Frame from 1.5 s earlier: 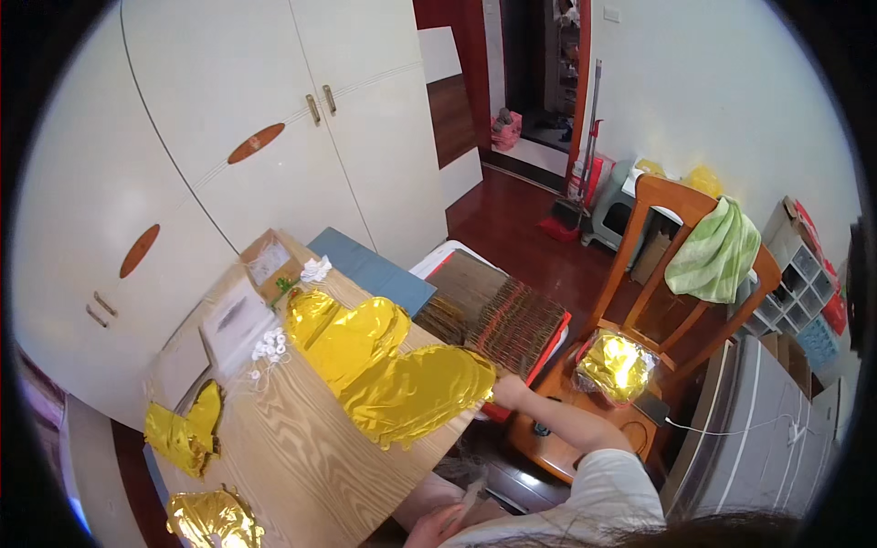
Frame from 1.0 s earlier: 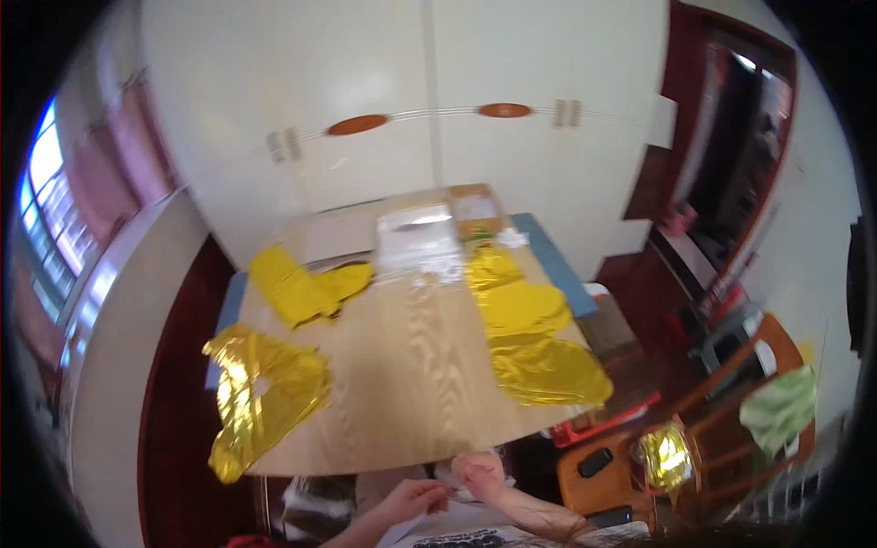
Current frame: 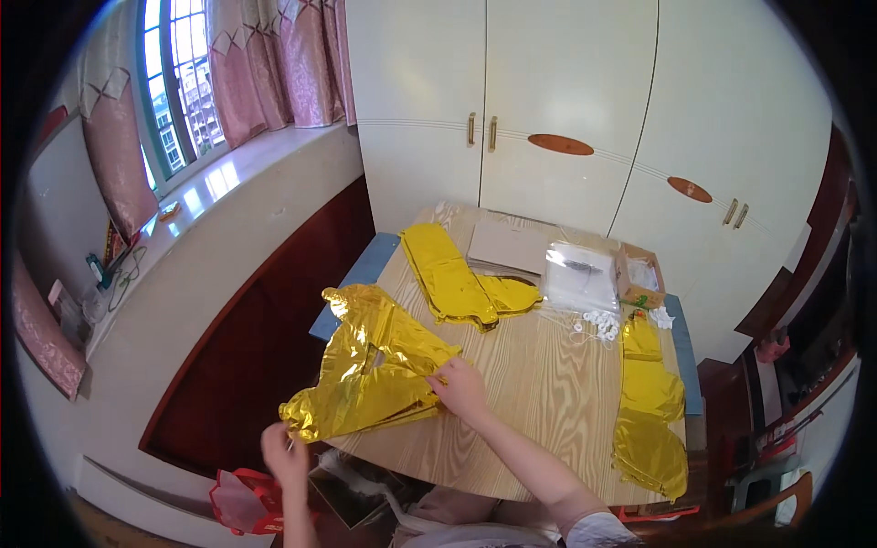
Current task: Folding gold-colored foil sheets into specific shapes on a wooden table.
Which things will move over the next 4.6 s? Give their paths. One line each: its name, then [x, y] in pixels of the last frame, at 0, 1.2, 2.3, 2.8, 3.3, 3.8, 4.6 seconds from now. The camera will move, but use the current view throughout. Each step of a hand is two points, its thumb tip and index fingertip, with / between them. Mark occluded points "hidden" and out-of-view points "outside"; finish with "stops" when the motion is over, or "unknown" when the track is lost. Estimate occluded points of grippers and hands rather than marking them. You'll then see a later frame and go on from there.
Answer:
gold A-shaped foil sheet: [375, 367] [277, 301] [542, 416] [542, 420] [552, 423] [484, 418] [484, 418]
gold lobed foil sheet: [648, 408] [648, 408] [648, 408] [648, 408] [648, 408] [656, 410] [682, 378]
left hand: [295, 434]/[289, 427] [285, 327]/[278, 301] [499, 445]/[506, 407] [496, 428]/[510, 388] [496, 430]/[517, 390] [627, 431]/[627, 410] [598, 383]/[593, 365]
right hand: [430, 381]/[437, 378] [417, 397]/[425, 366] [571, 364]/[570, 342] [560, 467]/[568, 427] [625, 438]/[631, 417] [646, 423]/[642, 421] [651, 412]/[656, 396]

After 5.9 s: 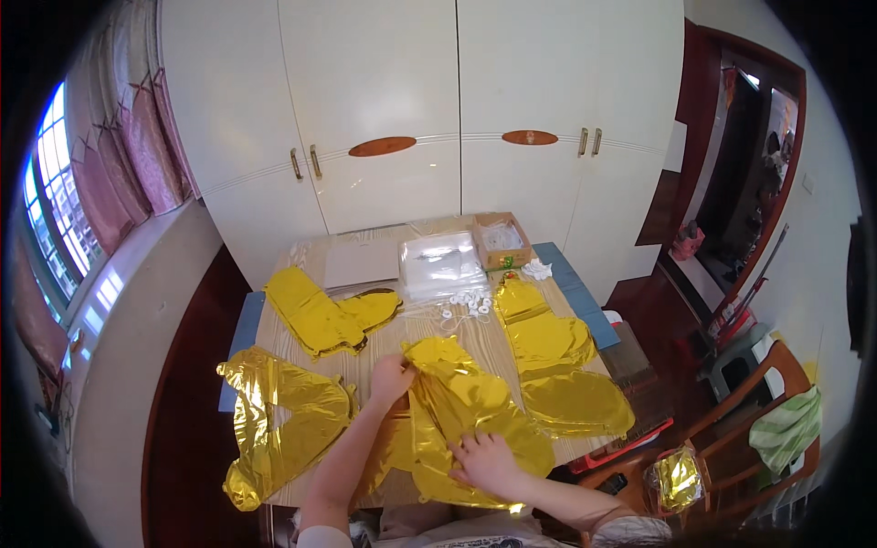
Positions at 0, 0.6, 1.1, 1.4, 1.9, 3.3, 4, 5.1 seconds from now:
gold lobed foil sheet: [469, 418] [467, 434] [457, 425] [456, 419] [455, 416] [452, 419] [439, 398] [439, 398]
left hand: [416, 369]/[408, 369] [448, 399]/[438, 368] [446, 398]/[443, 366] [450, 388]/[448, 358] [454, 387]/[450, 355] [449, 375]/[440, 343] [314, 479]/[288, 444] [312, 466]/[312, 421]
right hand: [454, 474]/[454, 445] [470, 378]/[472, 361] [444, 342]/[449, 329] [441, 334]/[449, 320] [438, 322]/[430, 319] [475, 367]/[464, 352] [390, 408]/[375, 395] [370, 423]/[350, 413]

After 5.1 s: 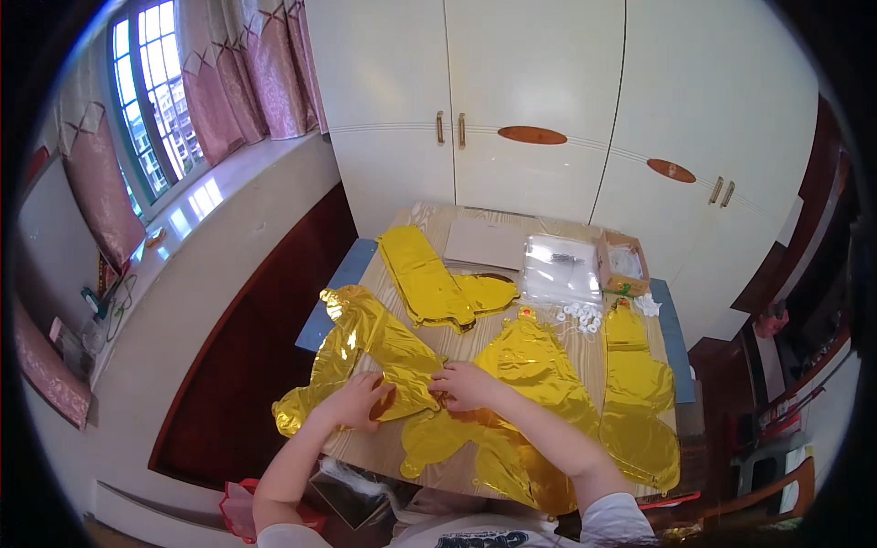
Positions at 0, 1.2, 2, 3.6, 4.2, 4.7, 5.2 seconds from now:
left hand: [375, 426]/[392, 384] [433, 319]/[430, 315] [424, 294]/[422, 297] [425, 311]/[424, 300] [431, 305]/[425, 305] [428, 303]/[421, 303] [431, 310]/[424, 304]
right hand: [449, 402]/[432, 387] [448, 318]/[452, 316] [447, 320]/[450, 311] [453, 304]/[453, 304] [467, 296]/[470, 297] [446, 309]/[444, 305] [446, 305]/[448, 307]

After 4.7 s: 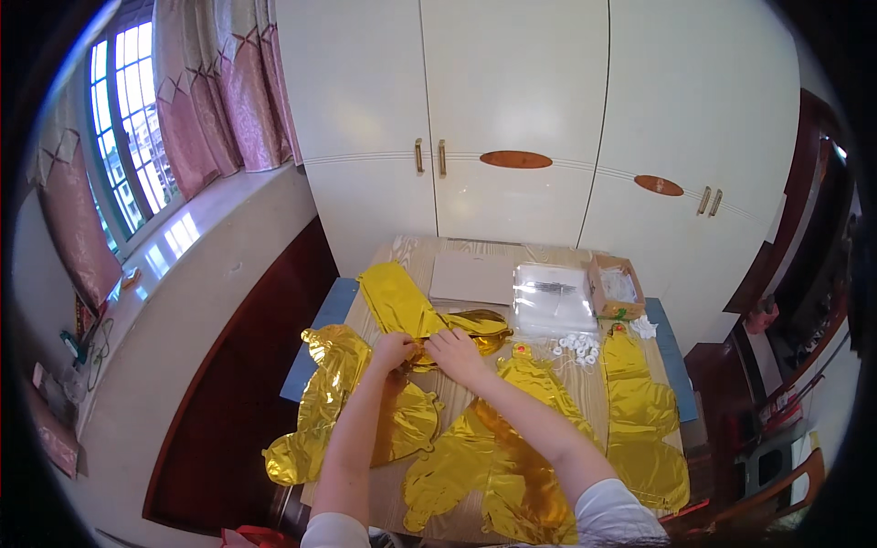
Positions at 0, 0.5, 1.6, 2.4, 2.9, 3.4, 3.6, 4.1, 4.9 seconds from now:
gold L-shaped foil sheet: [415, 315] [413, 314] [415, 316] [547, 406] [554, 454] [539, 444] [537, 428] [537, 418] [537, 418]
left hand: [417, 344]/[410, 344] [421, 352]/[413, 345] [386, 287]/[387, 281] [565, 363]/[566, 355] [515, 516]/[524, 509] [507, 510]/[507, 478] [524, 474]/[522, 434] [518, 489]/[522, 447] [530, 479]/[533, 437]
right hand: [437, 352]/[435, 348] [437, 346]/[439, 348] [430, 368]/[447, 331] [514, 435]/[594, 372] [595, 510]/[586, 501] [550, 543]/[548, 528] [557, 503]/[559, 476] [561, 455]/[559, 430] [569, 446]/[567, 422]

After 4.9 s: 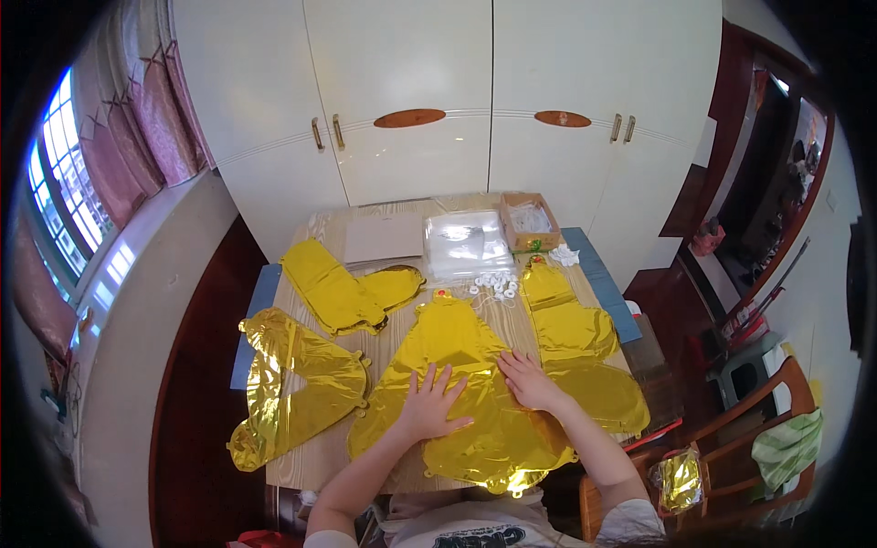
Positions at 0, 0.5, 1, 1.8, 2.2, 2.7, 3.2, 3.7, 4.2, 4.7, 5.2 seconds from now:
right hand: [506, 382]/[498, 360] [503, 381]/[496, 357] [504, 377]/[494, 354] [489, 373]/[500, 352] [489, 362]/[499, 343] [494, 379]/[504, 377] [469, 381]/[487, 347] [474, 373]/[483, 347] [477, 349]/[491, 346] [494, 358]/[504, 329] [484, 393]/[488, 385]

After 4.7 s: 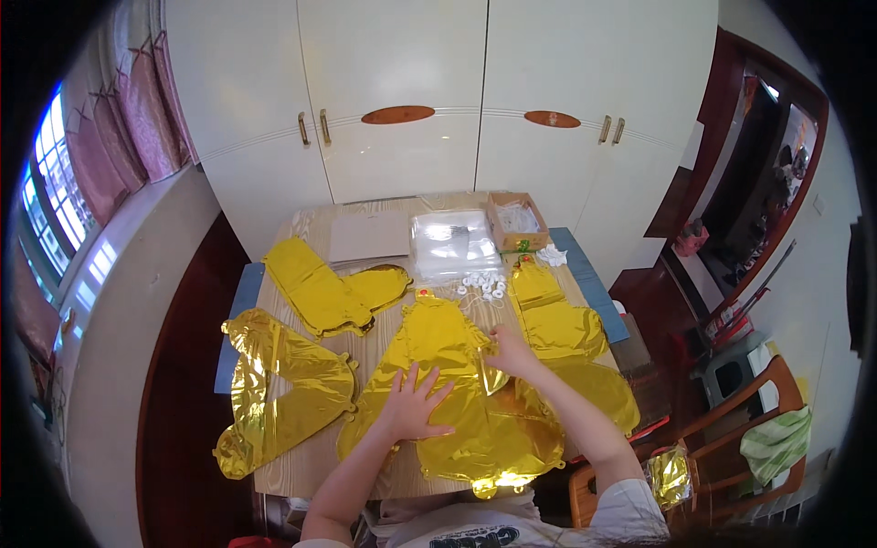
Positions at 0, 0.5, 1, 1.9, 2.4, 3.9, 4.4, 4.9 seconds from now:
gold lobed foil sheet: [489, 443] [489, 443] [489, 443] [489, 443] [492, 438] [493, 432] [488, 435] [454, 437]
left hand: [452, 431]/[450, 383] [450, 430]/[448, 385] [452, 431]/[447, 386] [451, 432]/[444, 388] [466, 404]/[471, 383] [469, 436]/[478, 388] [467, 434]/[478, 387] [467, 420]/[475, 388]
right hand: [484, 359]/[493, 329] [475, 394]/[478, 386] [484, 373]/[480, 359] [477, 398]/[469, 349] [477, 401]/[467, 345] [554, 466]/[569, 459] [522, 465]/[527, 461] [468, 489]/[464, 480]

